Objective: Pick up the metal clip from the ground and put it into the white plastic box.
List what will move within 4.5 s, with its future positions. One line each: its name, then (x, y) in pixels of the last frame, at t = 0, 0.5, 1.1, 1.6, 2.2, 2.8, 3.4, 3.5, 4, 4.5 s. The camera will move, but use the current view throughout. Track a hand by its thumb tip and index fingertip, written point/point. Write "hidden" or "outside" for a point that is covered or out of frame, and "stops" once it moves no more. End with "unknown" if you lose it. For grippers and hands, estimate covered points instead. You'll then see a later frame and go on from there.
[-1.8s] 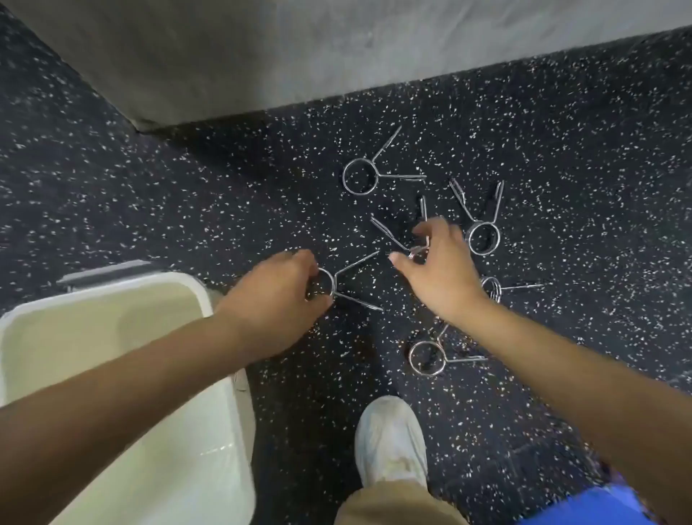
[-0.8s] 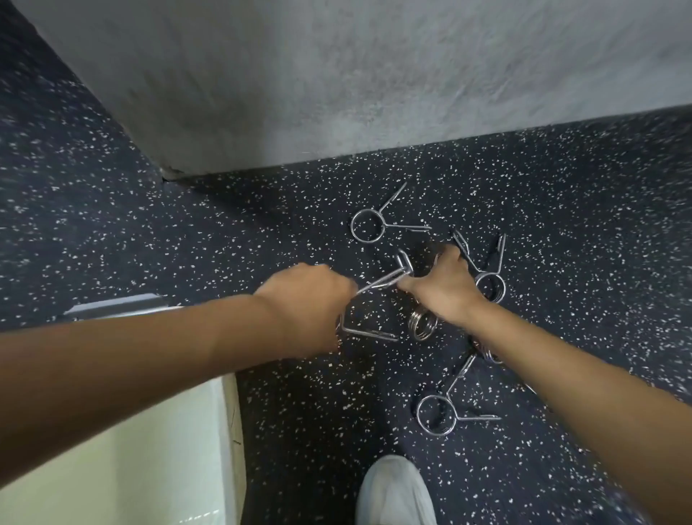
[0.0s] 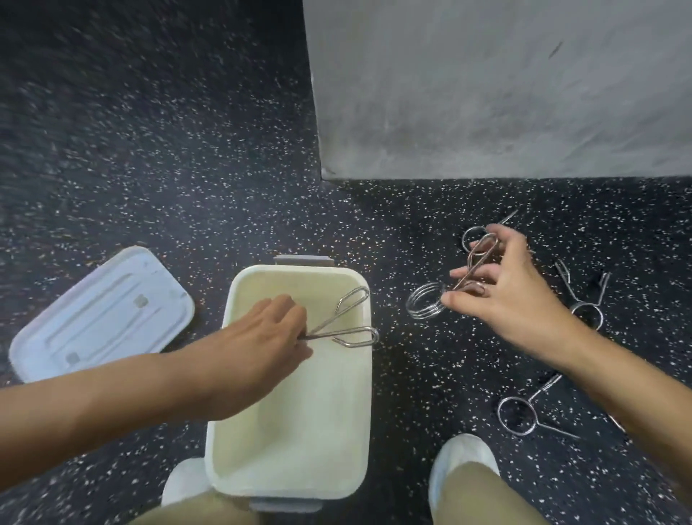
metal spring clip: (324, 327) (308, 401) (310, 405) (295, 410) stops
metal spring clip: (452, 288) (423, 306) (350, 301) (298, 338) (298, 331) stops
metal spring clip: (482, 235) (482, 235) (482, 235) (482, 235) (482, 235) (482, 235) (482, 235) (482, 235) (500, 234) (498, 242)
left hand: (314, 344)/(294, 347) (281, 400)/(297, 375) (293, 412)/(294, 377) (266, 377)/(250, 376) (255, 365)/(241, 368) (265, 360)/(249, 363) (372, 301)/(348, 294) (409, 291)/(382, 286) (519, 264)/(505, 249) (502, 253)/(501, 249)
right hand: (440, 295)/(479, 221) (405, 321)/(440, 236) (338, 331)/(358, 217) (289, 365)/(281, 303) (316, 344)/(312, 348) (319, 335)/(316, 339) (436, 300)/(439, 310) (463, 299)/(465, 308) (574, 286)/(591, 274) (557, 270)/(594, 257)

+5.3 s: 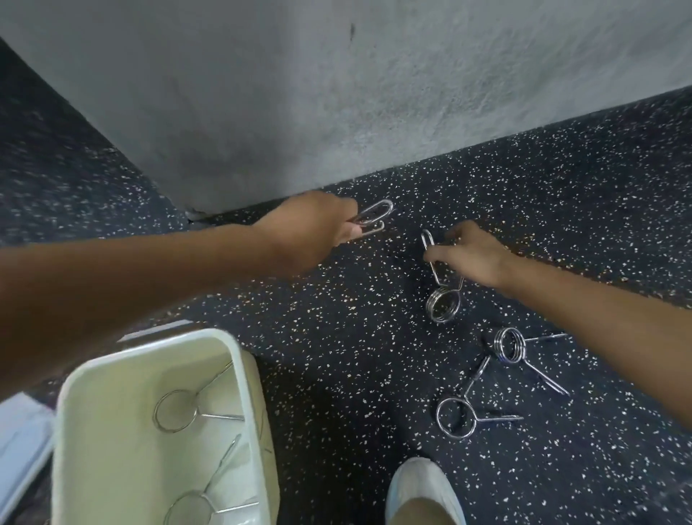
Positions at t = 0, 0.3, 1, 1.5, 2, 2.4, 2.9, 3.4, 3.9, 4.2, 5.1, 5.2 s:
metal spring clip: (351, 227) (261, 259) (192, 476) (221, 494) (217, 497) (193, 520) stops
metal spring clip: (444, 289) (375, 296) (299, 343) (201, 382) (146, 442) (163, 426) (171, 417) (190, 417) stops
metal spring clip: (468, 410) (468, 410) (468, 410) (468, 410) (468, 410) (468, 410) (468, 410) (468, 410) (468, 410) (468, 410) (468, 410) (489, 404)
left hand: (359, 225)/(338, 237) (266, 228)/(251, 243) (150, 485)/(193, 454) (183, 505)/(216, 480) (200, 512)/(208, 483) (114, 512)/(110, 520) (95, 499)/(95, 507) (102, 488)/(101, 493) (108, 460)/(113, 460) (190, 416)/(176, 414) (490, 408)/(469, 364) (508, 423)/(478, 365)
right hand: (422, 253)/(451, 234) (356, 259)/(378, 225) (278, 312)/(294, 281) (199, 382)/(191, 290) (123, 473)/(89, 387) (158, 452)/(122, 389) (177, 448)/(159, 369) (213, 419)/(210, 364) (195, 429)/(212, 392) (259, 400)/(274, 353) (521, 375)/(544, 327) (524, 386)/(548, 330)

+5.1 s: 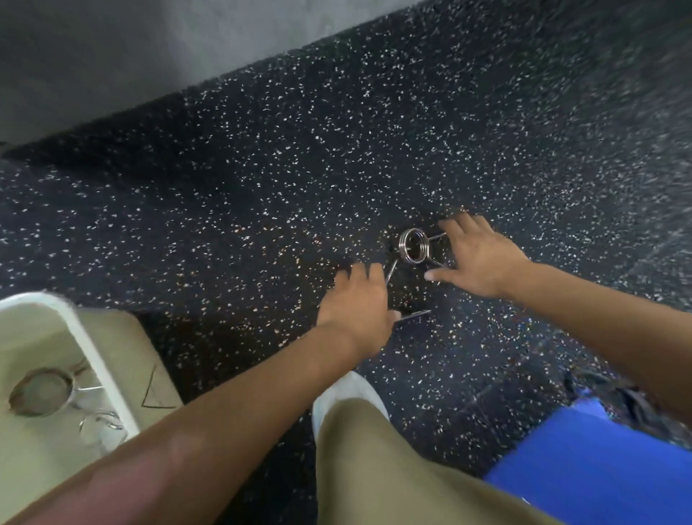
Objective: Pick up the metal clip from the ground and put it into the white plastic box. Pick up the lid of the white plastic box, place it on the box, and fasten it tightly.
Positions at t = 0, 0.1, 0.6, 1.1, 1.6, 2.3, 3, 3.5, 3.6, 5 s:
metal spring clip: (387, 305) (397, 305) (391, 299) (291, 266) outside (103, 470) (107, 476) (94, 504) stops
metal spring clip: (424, 247) (424, 247) (425, 247) (416, 250) (282, 246) (187, 309) outside (3, 424) (39, 419) (80, 393)
left hand: (396, 309)/(375, 272) (415, 319)/(386, 271) (393, 311)/(375, 260) (311, 251)/(320, 246) (76, 315)/(105, 328) (94, 465)/(77, 474) (68, 463)/(70, 449) outside outside outside
right hand: (425, 272)/(445, 223) (429, 282)/(448, 225) (441, 275)/(443, 229) (426, 286)/(436, 243) (288, 296)/(299, 237) (200, 366)/(206, 296) (11, 405)/(15, 319) (53, 424)/outside (78, 421)/(35, 412) outside

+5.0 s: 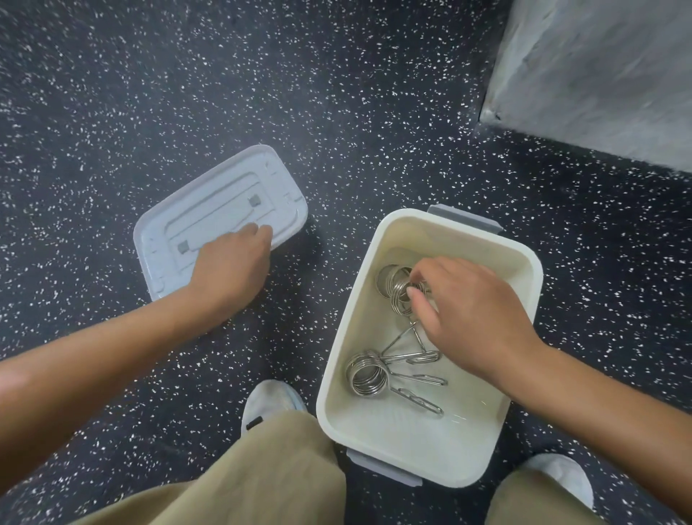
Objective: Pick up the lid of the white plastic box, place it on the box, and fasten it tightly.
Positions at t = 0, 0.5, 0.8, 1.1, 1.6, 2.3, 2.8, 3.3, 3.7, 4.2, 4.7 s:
white plastic lid with gray handle: (220, 224) (298, 124) (318, 100) (335, 121) (432, 261) (441, 347) (440, 346) (434, 339) (475, 293) (497, 265) (496, 265)
white plastic box: (430, 346) (430, 346) (430, 346) (430, 346) (430, 346) (430, 346) (430, 346) (431, 348) (471, 303) (495, 274) (495, 270)
left hand: (251, 249)/(251, 254) (239, 53)/(246, 44) outside outside (355, 154)/(372, 170) (379, 280)/(413, 253) (383, 501)/(456, 430) (385, 427)/(450, 429) (406, 412)/(495, 379) (472, 388)/(518, 346) (492, 234)/(477, 220)
right hand: (417, 289)/(423, 288) (450, 274)/(450, 271) (491, 259)/(487, 254) (523, 260)/(513, 259) (561, 281)/(529, 267) (522, 355)/(537, 389) (498, 259)/(527, 207) (462, 239)/(481, 234) (499, 190)/(518, 181) (521, 165)/(538, 157) (543, 211)/(562, 169)

